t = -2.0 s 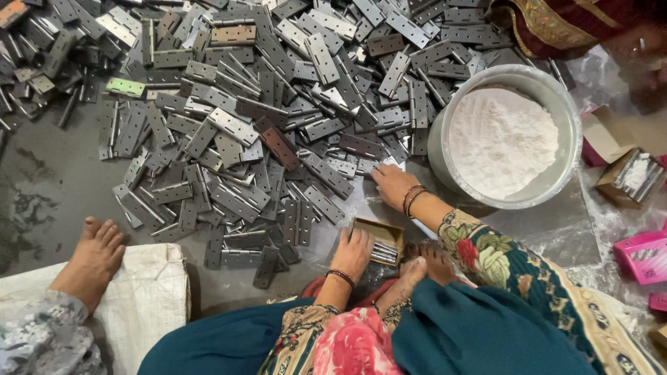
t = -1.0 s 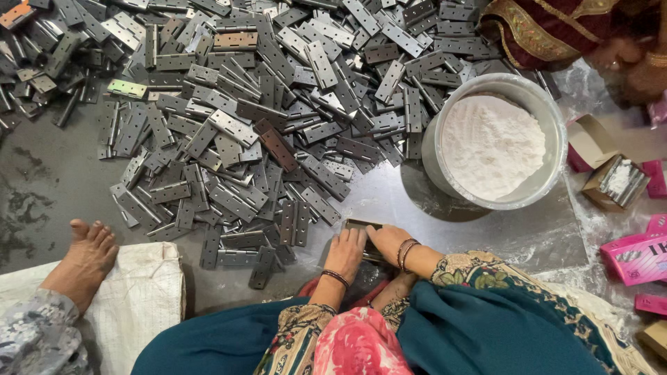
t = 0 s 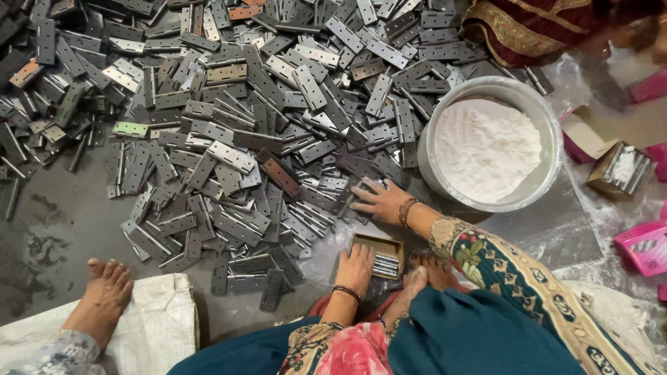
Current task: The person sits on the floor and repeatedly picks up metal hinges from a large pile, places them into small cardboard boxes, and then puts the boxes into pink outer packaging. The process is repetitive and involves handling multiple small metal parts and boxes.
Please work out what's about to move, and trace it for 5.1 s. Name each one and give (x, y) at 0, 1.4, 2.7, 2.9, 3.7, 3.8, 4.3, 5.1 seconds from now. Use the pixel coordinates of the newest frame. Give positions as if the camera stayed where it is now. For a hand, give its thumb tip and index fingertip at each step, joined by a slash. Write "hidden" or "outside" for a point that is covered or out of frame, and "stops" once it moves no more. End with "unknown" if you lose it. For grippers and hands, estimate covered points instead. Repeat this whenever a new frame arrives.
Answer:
steel hinge: hidden hidden (411, 208) (393, 216) hidden hidden hidden hidden
steel hinge: hidden (403, 192) (403, 192) (403, 192) (398, 191) (398, 192) (421, 219) (364, 236)
right hand: (378, 218)/(354, 206) (397, 232)/(400, 225) (422, 220)/(421, 213) (402, 229)/(402, 217) (410, 200)/(403, 185) (413, 205)/(404, 188) (426, 232)/(430, 214) (380, 240)/(378, 234)

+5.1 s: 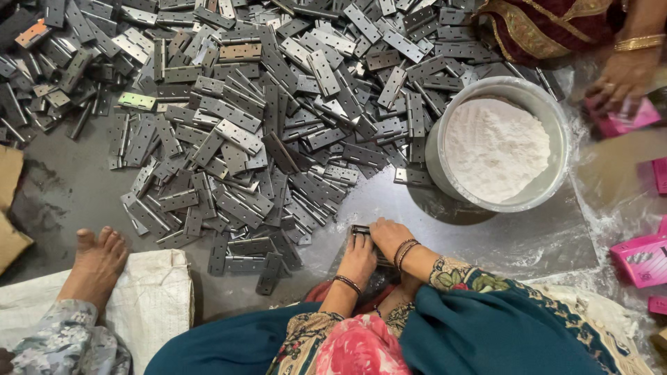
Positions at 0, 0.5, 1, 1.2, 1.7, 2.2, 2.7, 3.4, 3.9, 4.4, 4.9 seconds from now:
steel hinge: (413, 176) (406, 178) (408, 216) (377, 229) (366, 231) hidden hidden hidden hidden hidden hidden
steel hinge: (365, 155) (365, 155) (365, 155) (365, 155) (365, 155) (362, 159) (401, 204) (374, 230) (369, 230) (373, 235) hidden
left hand: (369, 259)/(367, 247) (369, 257)/(368, 240) (366, 253)/(369, 241) (354, 248)/(359, 233) (355, 238)/(357, 227) (356, 245)/(357, 240) (361, 236)/(356, 237) (358, 237)/(352, 235) (357, 237)/(346, 227) (359, 239)/(352, 229) (360, 228)/(346, 229)
right hand: (379, 236)/(378, 230) (394, 193)/(399, 183) (409, 221)/(415, 214) (387, 236)/(387, 229) (371, 237)/(374, 234) (376, 181)/(365, 167) (419, 222)/(412, 208) (408, 245)/(399, 231) (388, 241)/(381, 231) (391, 241)/(396, 231) (462, 151)/(463, 136)

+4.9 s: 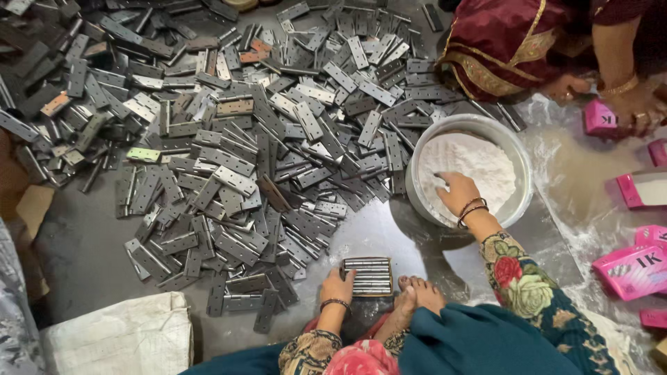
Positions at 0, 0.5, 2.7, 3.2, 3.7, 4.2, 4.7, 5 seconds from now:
small brown cardboard box: (367, 276) (380, 259) (587, 167) stops
small brown cardboard box: hidden hidden hidden outside (440, 269) (344, 272) (351, 270) (351, 270)
left hand: (353, 270)/(340, 272) (351, 255)/(351, 256) unknown
right hand: (437, 189)/(436, 175) (440, 199)/(440, 192) (662, 295)/outside outside (468, 292)/(457, 269) (366, 204)/(351, 184) (353, 183)/(348, 145) (364, 218)/(356, 179)

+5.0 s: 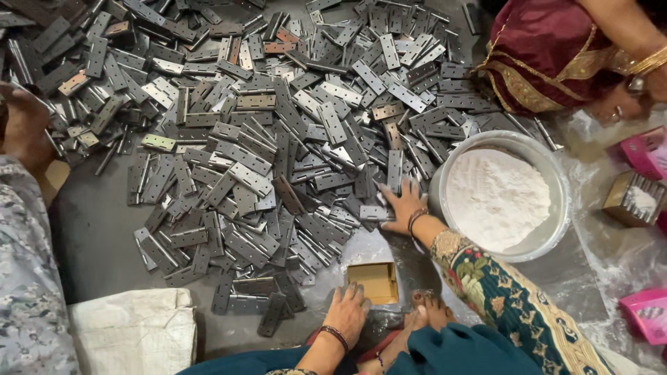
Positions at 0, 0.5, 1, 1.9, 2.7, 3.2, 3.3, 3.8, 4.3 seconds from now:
steel hinge: (375, 213) (375, 213) (377, 243) hidden hidden hidden hidden hidden hidden
steel hinge: hidden hidden hidden hidden (408, 252) (380, 293) (381, 298) hidden hidden
steel hinge: hidden hidden hidden hidden (396, 221) (396, 221) (396, 221) (400, 219) (382, 291)
left hand: (358, 316)/(363, 301) (360, 311)/(360, 298) (365, 307)/(363, 302) (370, 307)/(371, 296) (368, 302)/(367, 295) (368, 305)/(372, 289) (368, 304)/(370, 293) (368, 305)/(370, 295) (368, 301)/(372, 283)
right hand: (386, 230)/(381, 188) (404, 264)/(394, 239) (391, 255)/(389, 247) (398, 263)/(393, 254) (412, 259)/(415, 253) (389, 302)/(383, 296) (388, 293)/(386, 289) (408, 232)/(410, 230) (390, 292)/(392, 291)

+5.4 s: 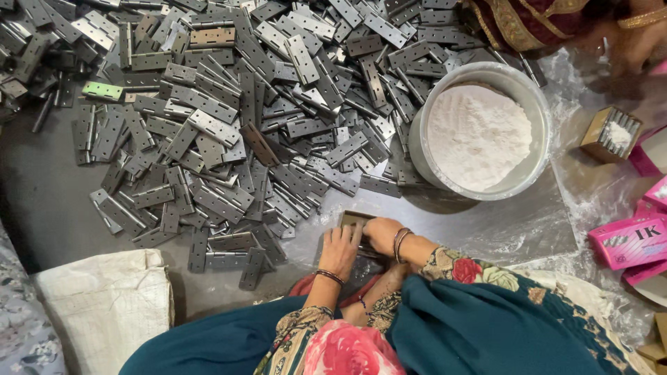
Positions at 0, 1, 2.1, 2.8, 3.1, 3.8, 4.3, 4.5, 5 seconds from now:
steel hinge: (380, 186) (365, 237) hidden hidden hidden hidden hidden hidden hidden
steel hinge: hidden (402, 178) (402, 178) (397, 202) (375, 211) hidden hidden hidden hidden
steel hinge: (338, 179) (338, 179) (338, 179) (338, 179) (338, 179) (332, 181) (389, 199) (359, 224) hidden
left hand: (350, 247)/(353, 231) (351, 248)/(355, 233) (352, 251)/(357, 231) (353, 252)/(360, 229) (353, 251)/(357, 231) (360, 252)/(374, 231) (355, 251)/(364, 227) (352, 250)/(355, 227) (354, 250)/(360, 224)
right hand: (372, 236)/(366, 231) (373, 233)/(373, 230) (368, 240)/(365, 234) (399, 213)/(405, 193) (381, 219)/(385, 215) (345, 199)/(342, 183) (399, 214)/(400, 204) (382, 232)/(380, 228) (374, 184)/(373, 179)

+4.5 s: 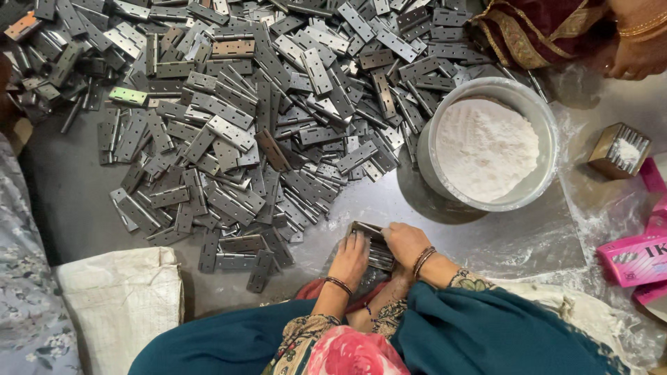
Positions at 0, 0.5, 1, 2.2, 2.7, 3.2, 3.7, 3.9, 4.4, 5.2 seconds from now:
steel hinge: hidden (375, 170) (399, 196) hidden hidden hidden hidden hidden hidden hidden
steel hinge: hidden hidden hidden (361, 176) (406, 194) (418, 205) (398, 229) (401, 230) (393, 235) (390, 235)
right hand: (391, 239)/(389, 235) (384, 191)/(383, 186) (416, 207)/(407, 183) (374, 205)/(359, 189) (416, 206)/(412, 197) (429, 219)/(430, 205) (413, 239)/(408, 227) (416, 239)/(412, 228) (414, 245)/(411, 234) (412, 249)/(412, 238)

